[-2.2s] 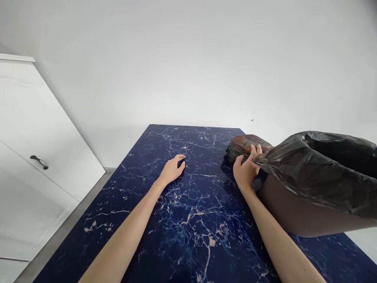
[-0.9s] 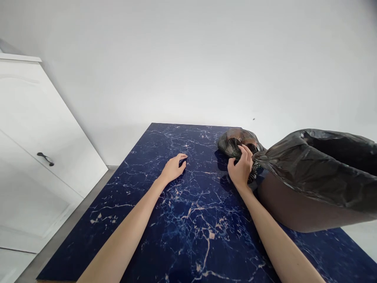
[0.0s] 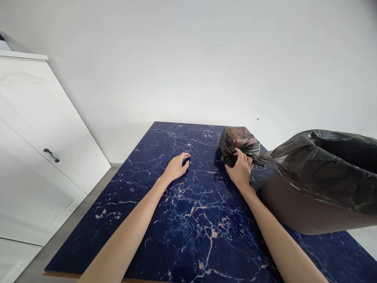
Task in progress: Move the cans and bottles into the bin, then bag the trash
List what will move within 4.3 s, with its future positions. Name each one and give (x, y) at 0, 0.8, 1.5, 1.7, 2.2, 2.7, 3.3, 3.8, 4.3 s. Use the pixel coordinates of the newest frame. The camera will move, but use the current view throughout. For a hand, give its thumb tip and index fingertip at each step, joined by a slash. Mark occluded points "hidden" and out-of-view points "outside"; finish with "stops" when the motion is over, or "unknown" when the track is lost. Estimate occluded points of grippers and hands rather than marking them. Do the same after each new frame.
black plastic bag: (239, 145) (199, 148) (200, 150) (198, 150) (196, 150) (197, 151) (194, 149) stops
left hand: (189, 162)/(191, 156) (196, 162)/(197, 159) (190, 159)/(191, 157) (184, 157)/(186, 153) (180, 153)/(180, 149) (193, 160)/(199, 153) (181, 152)/(184, 150) (192, 159)/(197, 157) (191, 157)/(192, 157)
right hand: (228, 163)/(234, 150) (210, 166)/(211, 153) (202, 167)/(204, 167) (204, 165)/(207, 167) (209, 163)/(211, 165) (202, 170)/(203, 163) (201, 169)/(202, 171) (199, 171)/(200, 167) (201, 170)/(202, 170)

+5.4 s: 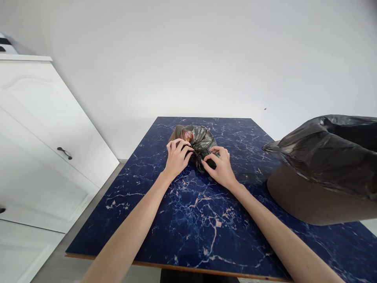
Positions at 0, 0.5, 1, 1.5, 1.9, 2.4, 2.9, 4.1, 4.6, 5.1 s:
black plastic bag: (194, 143) (190, 143) (188, 143) (191, 148) (194, 155) (194, 154) (199, 153) (190, 160) stops
orange soda can: hidden hidden hidden hidden (179, 155) (182, 152) (186, 150) (169, 159) (137, 161) (145, 158)
left hand: (192, 151)/(193, 152) (165, 140)/(163, 138) (149, 139)/(145, 138) (168, 142)/(162, 139) (153, 138)/(150, 138) (187, 162)/(191, 159) (186, 155)/(179, 143) (160, 168)/(148, 153) (136, 159)/(121, 154) (132, 157)/(106, 149)
right hand: (204, 161)/(205, 162) (210, 159)/(210, 160) (227, 146)/(228, 147) (202, 162)/(206, 150) (196, 167)/(196, 173) (201, 162)/(196, 160) (208, 159)/(210, 148) (206, 166)/(209, 162) (205, 167)/(209, 161) (204, 169)/(207, 161)

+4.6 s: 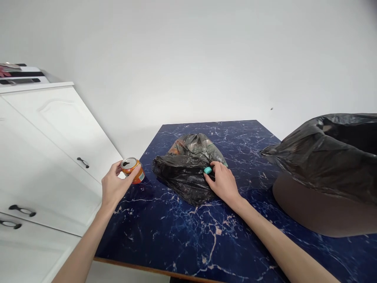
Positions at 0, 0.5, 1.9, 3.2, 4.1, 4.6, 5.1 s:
black plastic bag: (190, 166) (189, 167) (193, 165) (188, 174) (191, 172) (189, 170) (191, 174)
orange soda can: (134, 171) (142, 162) stops
clear bottle with teal cap: (208, 170) (208, 170) (196, 171) (110, 180) (123, 166) stops
left hand: (140, 167)/(127, 163) (136, 165)/(114, 159) (197, 174)/(200, 164) (98, 156)/(92, 149) (185, 176)/(192, 172) unknown
right hand: (207, 173)/(210, 166) (205, 175)/(208, 167) (217, 166)/(219, 162) (216, 168)/(219, 164) (215, 166)/(215, 163) (213, 168)/(209, 163) (213, 169)/(211, 156)

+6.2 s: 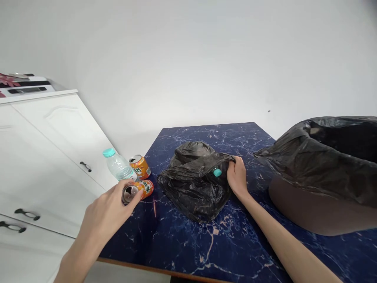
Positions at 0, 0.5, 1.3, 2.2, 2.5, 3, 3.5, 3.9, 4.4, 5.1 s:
black plastic bag: (196, 179) (197, 179) (196, 179) (198, 177) (198, 176) (206, 189) (210, 194) (208, 192) stops
orange soda can: (138, 191) (156, 171) (157, 162) stops
clear bottle with teal cap: (217, 172) (217, 172) (217, 172) hidden hidden (217, 172) (141, 161) (145, 164) stops
left hand: (139, 190)/(132, 186) (158, 166)/(153, 164) (160, 152)/(156, 152) (211, 177)/(219, 173) (213, 171)/(219, 171) (212, 173)/(222, 159) (136, 157)/(102, 126) (146, 152)/(133, 138) (145, 152)/(135, 142) (173, 177)/(171, 162)
right hand: (232, 160)/(228, 163) (231, 161)/(227, 163) (231, 160)/(226, 161) (231, 162)/(225, 161) (234, 161)/(229, 162) (239, 158)/(233, 160) (237, 155)/(237, 158) (237, 157)/(237, 158) (237, 156)/(235, 159) (236, 158)/(232, 162)

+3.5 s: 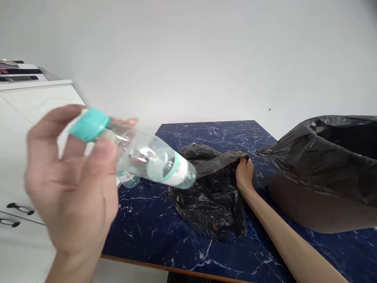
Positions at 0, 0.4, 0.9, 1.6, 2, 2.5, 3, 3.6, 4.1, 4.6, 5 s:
black plastic bag: (209, 191) (207, 189) (207, 190) (207, 190) (208, 201) (206, 228) (198, 235) (193, 237) (200, 224) (223, 223) (217, 225)
left hand: (139, 149)/(99, 113) (146, 147)/(132, 132) (144, 147)/(134, 136) (174, 173)/(172, 157) (169, 203)/(174, 202) (151, 259)/(146, 254) (196, 189)/(201, 184) (200, 221)/(203, 185) (197, 187)/(191, 170) (188, 185)/(190, 181) (172, 200)/(175, 191)
right hand: (238, 152)/(237, 155) (237, 154)/(237, 156) (237, 153)/(235, 156) (237, 155)/(233, 159) (240, 189)/(240, 171) (291, 251)/(269, 218) unknown

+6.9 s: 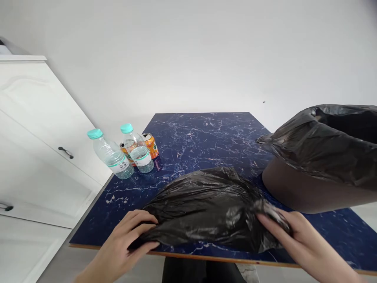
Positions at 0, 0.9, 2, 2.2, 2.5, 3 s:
black plastic bag: (209, 211) (211, 198) (208, 210) (206, 211) (211, 205) (211, 195)
left hand: (154, 241)/(157, 228) (182, 208)/(188, 191) (151, 269)/(164, 242) outside/(172, 227) (188, 240)/(177, 192) (186, 199)/(187, 181)
right hand: (256, 219)/(252, 224) (199, 201)/(198, 179) (190, 275)/(179, 227) (205, 257)/(183, 238) (230, 206)/(217, 205) (219, 219)/(220, 186)

